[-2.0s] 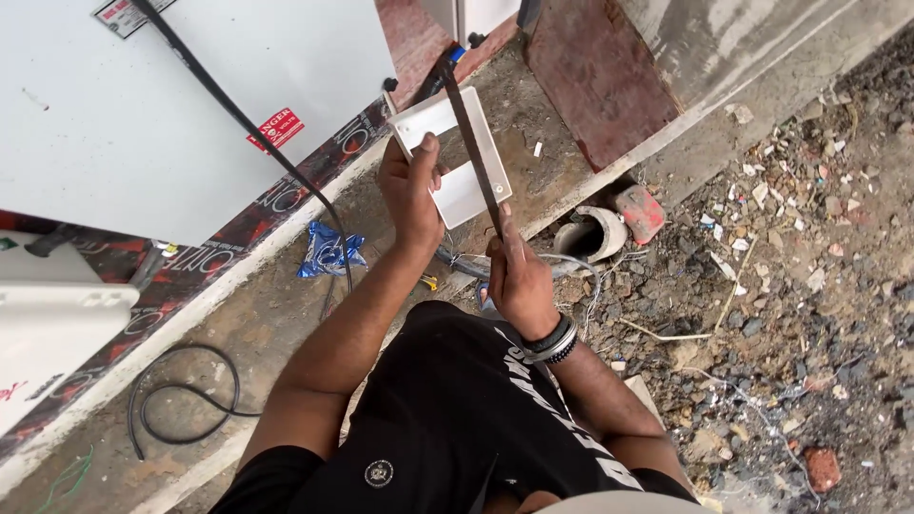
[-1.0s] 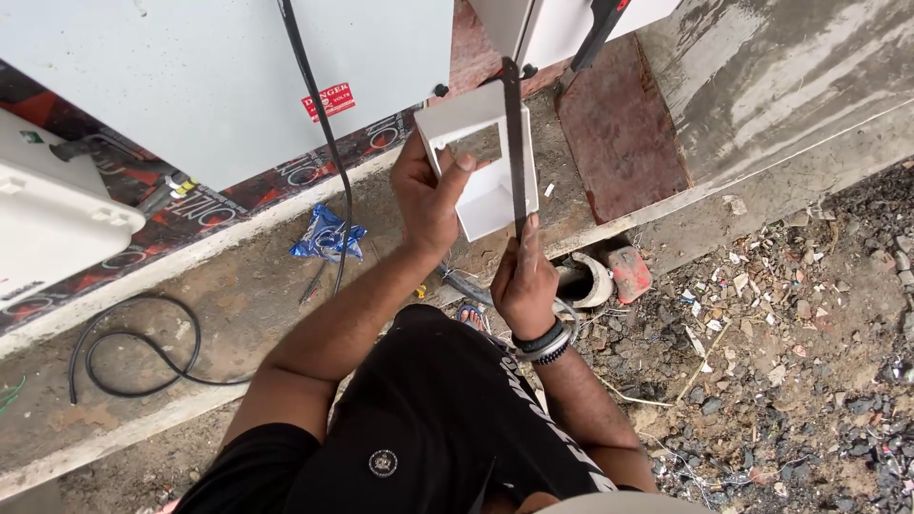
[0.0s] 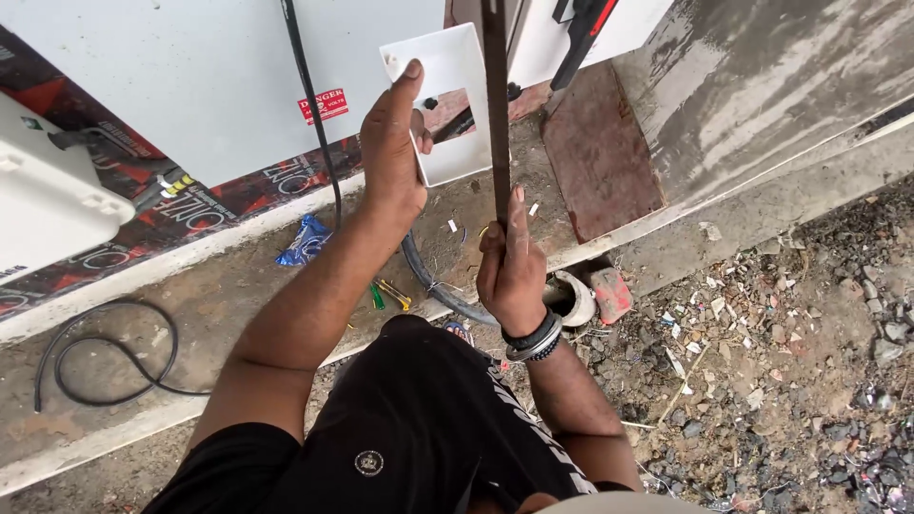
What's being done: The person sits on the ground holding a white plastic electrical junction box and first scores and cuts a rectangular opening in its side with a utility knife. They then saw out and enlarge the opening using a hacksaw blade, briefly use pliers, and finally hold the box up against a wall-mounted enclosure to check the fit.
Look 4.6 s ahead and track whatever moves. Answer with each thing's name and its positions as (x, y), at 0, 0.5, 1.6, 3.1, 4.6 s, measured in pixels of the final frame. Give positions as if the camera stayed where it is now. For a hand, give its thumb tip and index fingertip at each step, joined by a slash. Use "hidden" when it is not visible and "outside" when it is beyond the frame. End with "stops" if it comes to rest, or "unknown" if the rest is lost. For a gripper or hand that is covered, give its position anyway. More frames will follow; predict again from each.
white plastic junction box: (443, 104) (445, 115) (447, 95) (267, 47) (451, 99)
hacksaw blade: (498, 107) (490, 110) (504, 108) (498, 243) (447, 108)
left hand: (416, 80)/(415, 108) (425, 98)/(430, 100) (421, 71)/(434, 80) (276, 6)/(295, 16) (421, 81)/(434, 96)
right hand: (498, 233)/(522, 197) (493, 223)/(515, 188) (499, 215)/(525, 175) (506, 299)/(508, 296) (469, 211)/(478, 159)

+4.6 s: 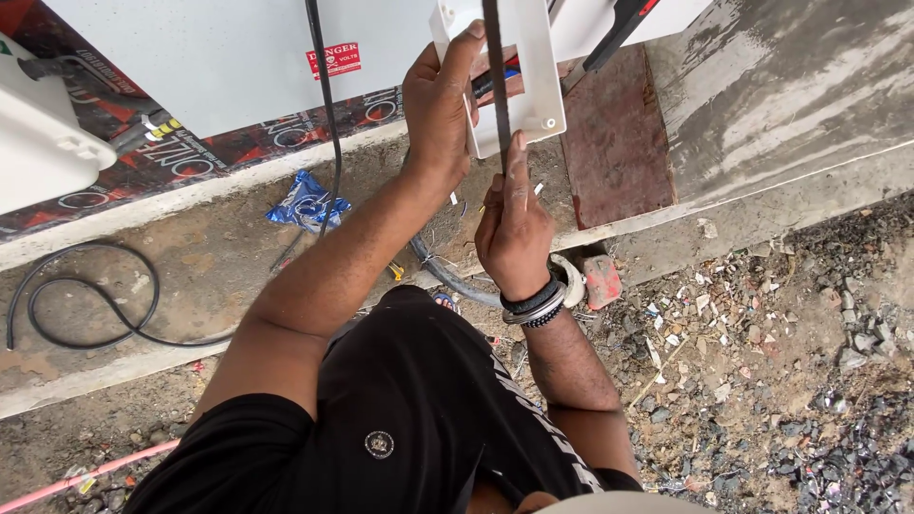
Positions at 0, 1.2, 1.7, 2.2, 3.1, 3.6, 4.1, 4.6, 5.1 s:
white plastic junction box: (503, 69) (463, 51) (448, 63) (313, 8) (462, 51) (470, 70) (445, 20) (468, 76) (443, 66)
hacksaw blade: (498, 79) (473, 77) (461, 82) (489, 231) (472, 71) (473, 86) (568, 252) (473, 97) (448, 109)
left hand: (473, 43)/(482, 62) (429, 17)/(428, 52) (426, 32)/(431, 41) outside (425, 7)/(438, 32) (421, 23)/(424, 50) outside (420, 28)/(438, 25) (374, 12)/(382, 62)
right hand: (503, 195)/(527, 141) (485, 208)/(511, 168) (467, 196)/(492, 143) (495, 301)/(501, 264) (468, 172)/(499, 126) (467, 175)/(495, 128) (541, 315)/(561, 284) (479, 216)/(508, 173) (458, 222)/(479, 175)

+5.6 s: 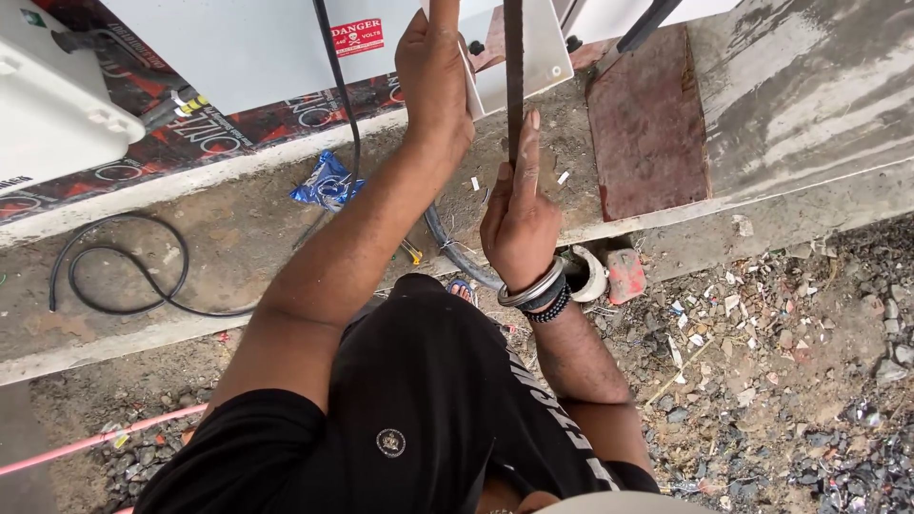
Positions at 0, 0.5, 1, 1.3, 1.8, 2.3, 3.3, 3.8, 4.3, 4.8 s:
white plastic junction box: (511, 43) (492, 45) (483, 60) (475, 55) (498, 67) (427, 17) (476, 59) (488, 80) (459, 48) (477, 63)
hacksaw blade: (514, 71) (493, 87) (480, 103) (477, 105) (504, 68) (528, 175) (515, 89) (526, 86) (491, 120) (512, 80)
left hand: outside/(462, 32) (427, 3)/(444, 25) (442, 17)/(445, 42) (418, 2)/(425, 40) (463, 22)/(454, 67) outside (438, 12)/(451, 51) (458, 37)/(464, 51) outside/(391, 32) (425, 9)/(429, 45)
right hand: (506, 171)/(541, 126) (492, 191)/(520, 145) (486, 195)/(513, 147) (482, 215)/(508, 163) (494, 156)/(525, 101) (560, 303)/(586, 248) (526, 201)/(557, 154) (522, 174)/(553, 123) (514, 230)/(548, 177) (526, 188)/(533, 136)

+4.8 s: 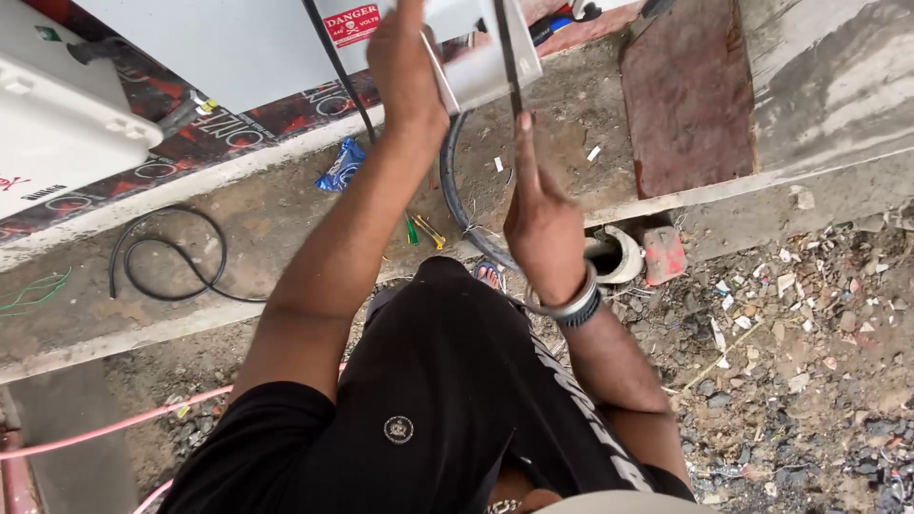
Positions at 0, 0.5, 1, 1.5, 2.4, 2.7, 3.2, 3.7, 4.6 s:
white plastic junction box: (474, 43) (466, 14) (534, 69) (525, 111) (435, 236) (427, 231) (409, 207) (357, 161) (260, 182)
hacksaw blade: (508, 60) (509, 75) (548, 100) (546, 144) (501, 124) (500, 138) (489, 194) (447, 190) (346, 224)
left hand: outside/(422, 26) outside (517, 24)/(519, 38) (501, 70)/(508, 85) (461, 190)/(460, 222) (414, 171)/(444, 199) (407, 272)/(414, 232) (343, 170)/(368, 172) (251, 230)/(259, 200)
right hand: (529, 177)/(533, 122) (529, 213)/(530, 152) (563, 234)/(571, 173) (561, 220)/(574, 199) (498, 206)/(488, 204) (466, 222)/(471, 216) (439, 234)/(446, 207) (414, 260)/(405, 250) (356, 285)/(344, 261)

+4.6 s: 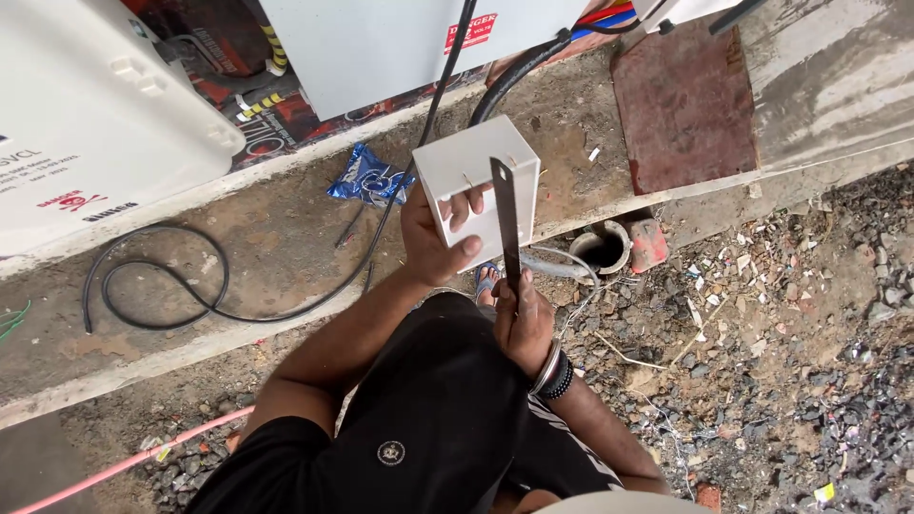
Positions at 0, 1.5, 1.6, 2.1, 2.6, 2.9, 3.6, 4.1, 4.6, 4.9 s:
white plastic junction box: (478, 188) (456, 138) (458, 133) (459, 134) (482, 151) (494, 144) (532, 127) (563, 110) (541, 64) (544, 72)
hacksaw blade: (507, 228) (491, 122) (496, 155) (490, 118) (507, 118) (532, 105) (568, 172) (581, 168) (574, 138) (577, 134)
left hand: (477, 238)/(463, 207) (450, 157)/(449, 159) (450, 152)/(452, 157) (451, 150)/(443, 157) (473, 166)/(476, 164) (485, 160)/(487, 165) (518, 142)/(517, 147) (550, 117)/(542, 127) (520, 66)/(512, 89) (524, 99)/(524, 101)
right hand: (506, 289)/(526, 264) (498, 237)/(524, 196) (497, 260)/(525, 221) (499, 241)/(525, 199) (501, 240)/(527, 190) (509, 238)/(541, 192) (542, 265)/(587, 221) (552, 268)/(600, 222) (545, 259)/(593, 205) (560, 256)/(595, 204)

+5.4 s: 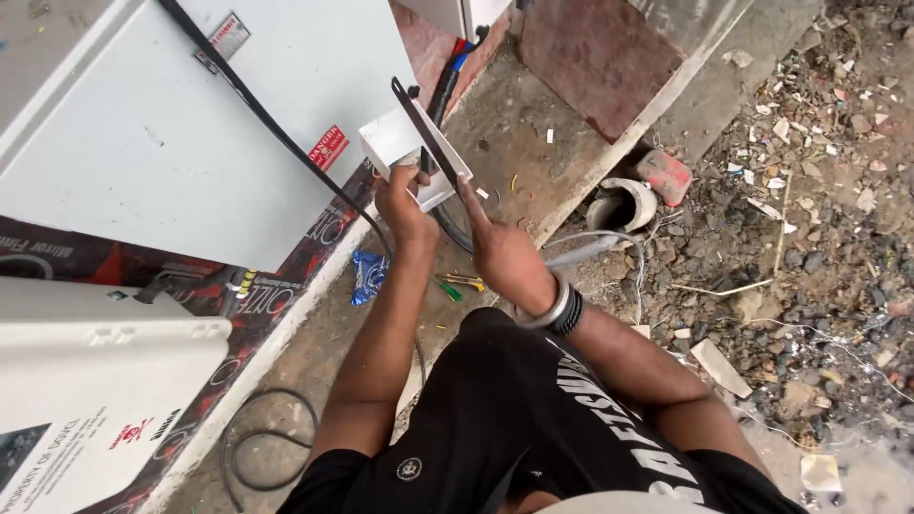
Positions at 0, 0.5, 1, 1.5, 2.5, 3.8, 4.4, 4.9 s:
white plastic junction box: (416, 154) (411, 154) (458, 159) (412, 134) (416, 145) (421, 142) (422, 153) (455, 160)
hacksaw blade: (428, 140) (456, 176) (460, 116) (455, 170) (433, 157) (427, 156) (439, 168) (449, 135)
left hand: (410, 166)/(411, 161) (410, 161)/(407, 147) (441, 174)/(442, 169) (410, 141)/(414, 137) (400, 146)/(403, 142) (409, 147)/(416, 143) (423, 158)/(422, 156) (448, 167)/(448, 165)
right hand: (480, 236)/(471, 175) (497, 251)/(489, 209) (498, 237)/(500, 177) (499, 257)/(494, 197) (490, 260)/(481, 207) (486, 264)/(472, 208) (486, 257)/(485, 201) (486, 240)/(494, 181)

